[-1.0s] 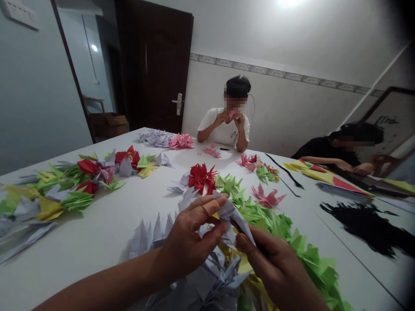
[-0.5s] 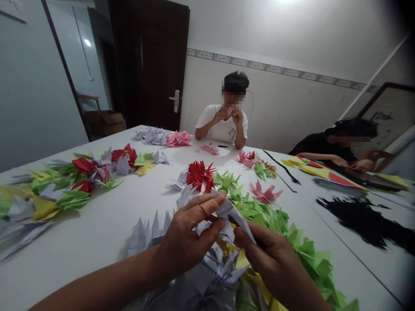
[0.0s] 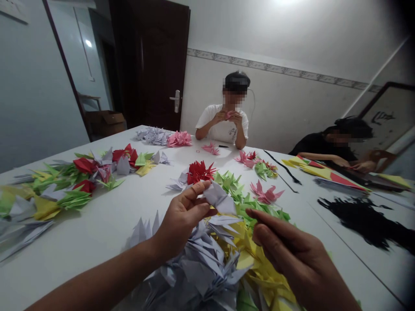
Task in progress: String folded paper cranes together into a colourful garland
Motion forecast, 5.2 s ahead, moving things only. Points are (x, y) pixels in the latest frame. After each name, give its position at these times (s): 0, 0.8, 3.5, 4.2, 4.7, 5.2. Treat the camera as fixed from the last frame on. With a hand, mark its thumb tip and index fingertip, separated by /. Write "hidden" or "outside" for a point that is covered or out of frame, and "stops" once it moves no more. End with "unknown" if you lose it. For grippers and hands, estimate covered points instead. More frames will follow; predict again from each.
green paper crane: (111, 184) (111, 184) (111, 184) (131, 174) (147, 166) (227, 219)
black pointed hand tool: hidden hidden (241, 239) (247, 236) (253, 234) (251, 241)
left hand: (217, 203)/(212, 184) (225, 211)/(220, 195) unknown
right hand: (255, 228)/(243, 213) (239, 232)/(229, 218) (233, 245)/(229, 232) unknown

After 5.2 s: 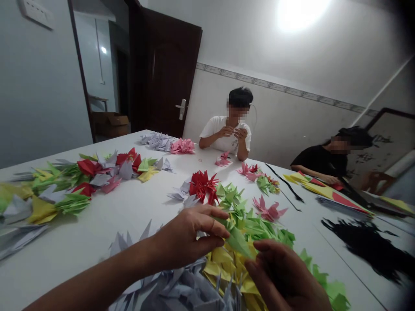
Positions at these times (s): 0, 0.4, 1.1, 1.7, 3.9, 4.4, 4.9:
green paper crane: (237, 239) (239, 238) (246, 248) (229, 221) hidden hidden hidden
pink paper crane: (112, 184) (112, 184) (112, 184) (112, 184) hidden hidden (183, 193)
black pointed hand tool: (261, 265) (261, 276) (277, 263) (290, 252) hidden hidden (254, 250)
left hand: (222, 245)/(229, 242) (230, 252)/(234, 256) (234, 262)/(243, 272) (225, 218)/(217, 214) (127, 183)/(126, 173) (111, 172)/(110, 166) (181, 178)/(181, 164)

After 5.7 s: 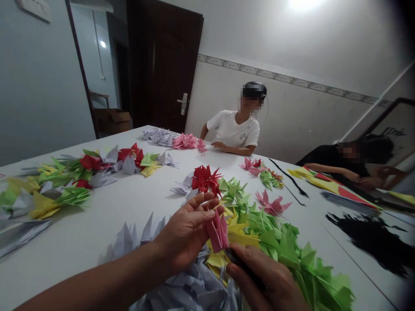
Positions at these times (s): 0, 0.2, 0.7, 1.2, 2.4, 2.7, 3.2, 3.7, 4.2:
pink paper crane: (218, 232) (215, 230) (225, 239) (245, 245) (243, 250) (242, 247) (244, 240) (250, 260) (250, 255)
black pointed hand tool: (244, 266) (243, 262) (242, 253) hidden hidden hidden hidden hidden hidden
left hand: (216, 215)/(211, 196) (214, 214)/(209, 197) (227, 230)/(222, 201) (224, 271)/(255, 258) (222, 248)/(248, 218) (221, 249)/(250, 221) (222, 248)/(248, 227) (232, 262)/(249, 258) (230, 255)/(244, 254)

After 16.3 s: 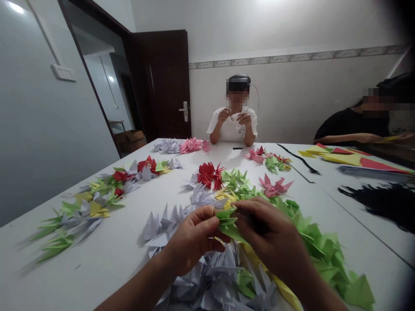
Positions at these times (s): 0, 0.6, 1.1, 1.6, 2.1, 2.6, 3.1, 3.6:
green paper crane: (228, 223) (229, 229) (216, 215) (221, 217) (226, 219) (214, 211) (226, 217) (225, 218)
black pointed hand tool: (254, 222) (254, 233) (253, 243) (250, 238) (254, 237) (257, 235) (253, 222) (251, 223)
left hand: (220, 219)/(219, 219) (224, 227)/(226, 229) (217, 212)/(210, 216) (214, 214)/(215, 216) (217, 219)/(219, 216) (210, 206)/(207, 207) (231, 231)/(231, 224) (228, 229)/(230, 224)
right hand: (238, 217)/(231, 211) (233, 230)/(228, 206) (232, 248)/(226, 226) (229, 228)/(243, 252) (230, 223)/(236, 243) (236, 238)/(228, 222) (233, 227)/(232, 229) (230, 227)/(233, 228)

